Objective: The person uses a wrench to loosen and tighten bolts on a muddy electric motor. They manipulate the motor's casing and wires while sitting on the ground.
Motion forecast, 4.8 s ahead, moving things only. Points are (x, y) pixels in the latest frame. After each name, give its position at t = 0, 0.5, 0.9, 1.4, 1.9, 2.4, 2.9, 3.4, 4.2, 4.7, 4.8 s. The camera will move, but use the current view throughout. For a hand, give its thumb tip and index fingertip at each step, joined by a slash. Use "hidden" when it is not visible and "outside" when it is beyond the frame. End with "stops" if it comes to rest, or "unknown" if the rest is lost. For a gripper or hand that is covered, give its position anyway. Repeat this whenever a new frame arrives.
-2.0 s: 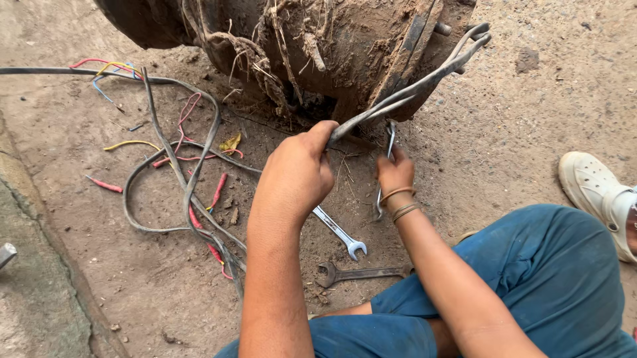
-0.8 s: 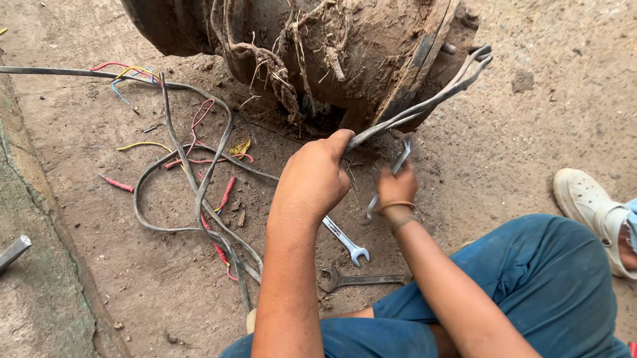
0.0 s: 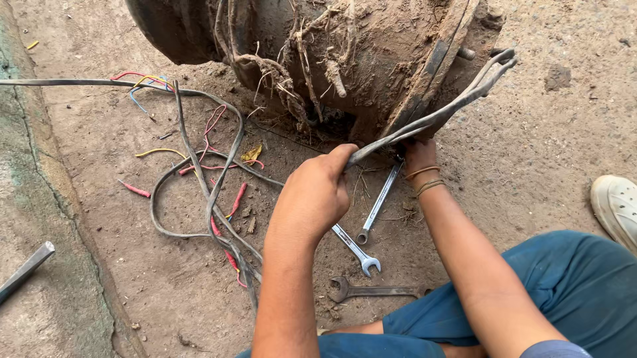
silver ring wrench: (381, 199) (381, 199) (381, 199) (381, 199) (381, 199) (381, 199) (381, 199) (381, 199) (383, 197) (423, 191) (428, 190)
right hand: (404, 136)/(400, 134) (401, 136)/(401, 134) (413, 131)/(410, 127) (407, 131)/(405, 127) (402, 133)/(402, 130) (404, 132)/(400, 130) (400, 139)/(400, 140) (403, 133)/(399, 133) (372, 187)/(384, 194) (422, 168)/(412, 175) (420, 165)/(408, 171)

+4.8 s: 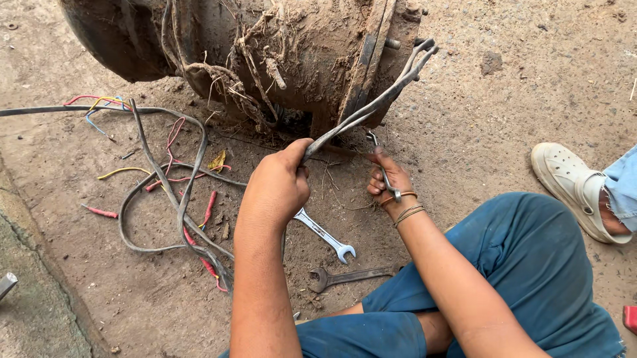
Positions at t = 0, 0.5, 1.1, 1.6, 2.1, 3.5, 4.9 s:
silver ring wrench: (383, 167) (364, 167) (348, 173) (358, 175) (351, 167) (360, 177) (351, 190)
grey motor power cable: (340, 128) (339, 128) (342, 128) (341, 129) (339, 129) (345, 133) (350, 137)
right hand: (380, 152)/(370, 160) (358, 158)/(358, 167) (342, 172)/(355, 161) (356, 168)/(358, 161) (346, 158)/(347, 165) (356, 174)/(366, 164) (360, 137)/(365, 133)

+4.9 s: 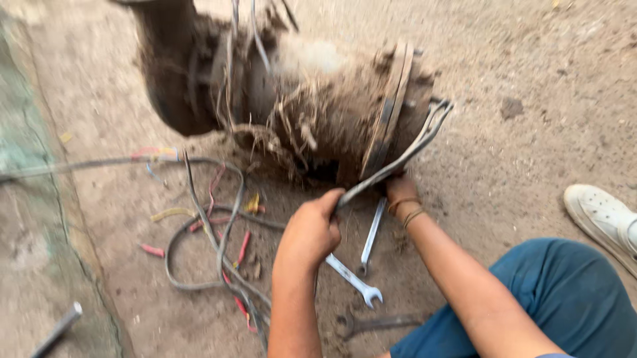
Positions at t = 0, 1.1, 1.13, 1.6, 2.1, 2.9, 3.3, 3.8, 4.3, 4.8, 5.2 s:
grey motor power cable: (372, 180) (373, 183) (375, 180) (372, 186) (372, 189) (375, 190) (341, 206) (346, 205) (355, 200) stops
left hand: (333, 218)/(342, 192) (336, 222)/(341, 198) (337, 222)/(342, 198) (333, 224)/(342, 204) (335, 226)/(343, 205) (334, 228)/(344, 208) (313, 234)/(321, 212) (309, 233)/(321, 213) (323, 231)/(330, 205) (320, 230)/(326, 204) (322, 223)/(329, 202)
right hand: (384, 174)/(388, 170) (381, 186)/(377, 184) (381, 187)/(377, 184) (373, 185)/(373, 182) (374, 175)/(369, 177) (375, 181)/(369, 182) (369, 183)/(359, 184) (366, 184)/(364, 182) (363, 191)/(361, 188) (364, 180)/(356, 178) (370, 176)/(367, 174)

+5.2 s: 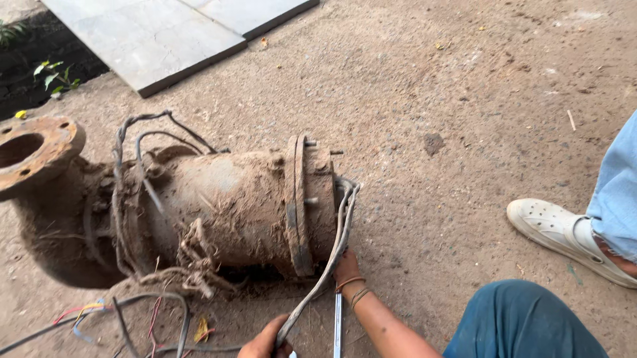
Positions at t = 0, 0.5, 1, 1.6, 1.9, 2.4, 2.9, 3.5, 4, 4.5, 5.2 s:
silver ring wrench: (337, 323) (342, 326) (354, 317) (329, 332) (339, 318) (355, 302) (346, 312) (349, 320) (339, 320) (334, 322) (331, 338)
grey motor power cable: (312, 294) (318, 295) (315, 302) (315, 302) (318, 301) (318, 300) (316, 302) (316, 303) stops
left hand: (285, 339)/(287, 310) (290, 354)/(290, 318) (289, 357)/(291, 319) outside/(293, 320) (289, 357)/(295, 321) outside/(294, 319) (290, 354)/(292, 317) outside/(294, 320) outside/(293, 321) stops
right hand: (331, 248)/(328, 246) (341, 302)/(359, 304) (347, 281)/(353, 261) (331, 295)/(338, 284) (347, 286)/(351, 278) (346, 265)/(353, 257) (352, 283)/(361, 268) (342, 281)/(346, 283) (336, 276)/(345, 287) (338, 276)/(341, 283) (332, 287)/(333, 284)

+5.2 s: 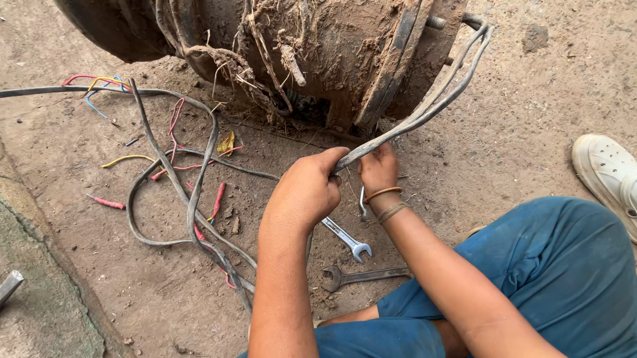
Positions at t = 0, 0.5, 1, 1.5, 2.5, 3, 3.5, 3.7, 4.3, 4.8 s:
silver ring wrench: (364, 183) (377, 171) (389, 169) (379, 161) (395, 170) (396, 160) (383, 176) (387, 180) (392, 163) (355, 182)
left hand: (332, 181)/(346, 148) (329, 184)/(345, 146) (320, 187)/(340, 149) stops
right hand: (361, 150)/(363, 148) (377, 156)/(386, 144) (378, 143)/(380, 141) (370, 129)/(372, 142) (383, 146)/(388, 146) (382, 138)/(383, 146) (375, 165)/(383, 149) (383, 164)/(393, 145) (381, 134)/(379, 141) (357, 159)/(370, 147)

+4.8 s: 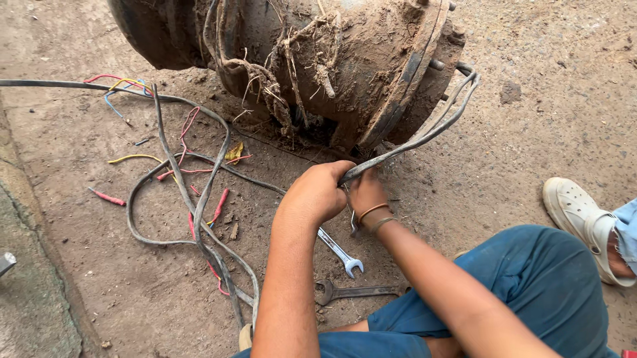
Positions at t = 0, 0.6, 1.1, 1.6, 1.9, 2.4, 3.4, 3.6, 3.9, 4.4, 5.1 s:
silver ring wrench: (356, 196) (365, 185) (391, 180) (387, 175) (354, 199) (361, 204) stops
left hand: (335, 193)/(356, 165) (337, 194)/(355, 165) (332, 194)/(352, 163) (332, 195)/(352, 165) (342, 188)/(355, 167) (333, 196)/(353, 164) (347, 194)/(361, 170) (349, 196)/(361, 169) stops
right hand: (356, 178)/(368, 168) (367, 171)/(375, 154) (381, 164)/(380, 169) (379, 154)/(378, 165) (353, 178)/(362, 170) (380, 150)/(382, 154) (376, 145)/(375, 137) (371, 152)/(368, 148) (379, 144)/(376, 138) (377, 144)/(376, 139) (369, 149)/(365, 143)

